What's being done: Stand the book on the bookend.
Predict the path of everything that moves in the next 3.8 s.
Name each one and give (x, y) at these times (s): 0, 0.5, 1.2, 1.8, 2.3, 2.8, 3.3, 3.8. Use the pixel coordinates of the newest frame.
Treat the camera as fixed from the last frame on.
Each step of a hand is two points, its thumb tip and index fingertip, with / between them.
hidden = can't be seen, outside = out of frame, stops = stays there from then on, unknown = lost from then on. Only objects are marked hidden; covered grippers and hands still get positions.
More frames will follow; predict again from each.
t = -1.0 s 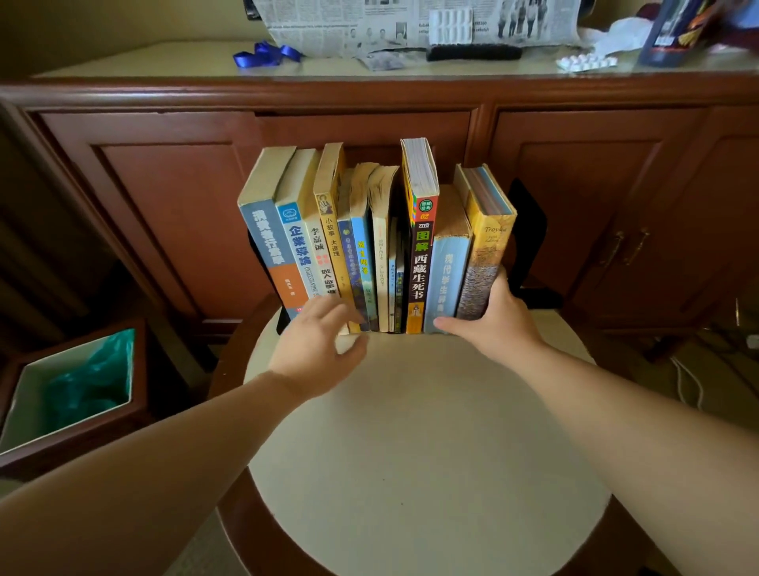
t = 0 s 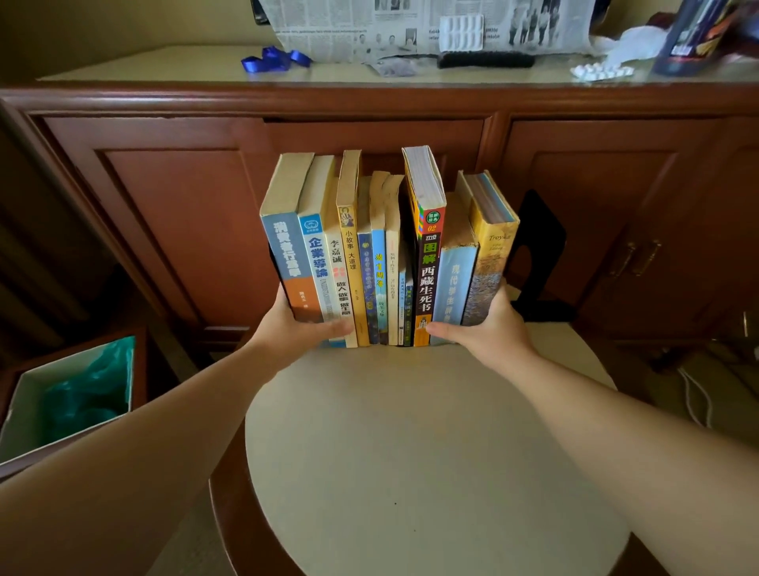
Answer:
row of upright books: (387, 255) (398, 257) (409, 256) (392, 256) stops
left hand: (352, 329)/(325, 287) (359, 286)/(327, 241) (376, 276)/(328, 217) (353, 291)/(328, 259) (355, 320)/(334, 282) (356, 326)/(335, 284) (357, 324)/(332, 285) (357, 326)/(328, 288)
right hand: (426, 326)/(471, 279) (432, 271)/(475, 231) (447, 274)/(483, 242) (430, 299)/(465, 265) (426, 318)/(445, 289) (420, 327)/(453, 292) (418, 322)/(460, 288) (424, 326)/(469, 289)

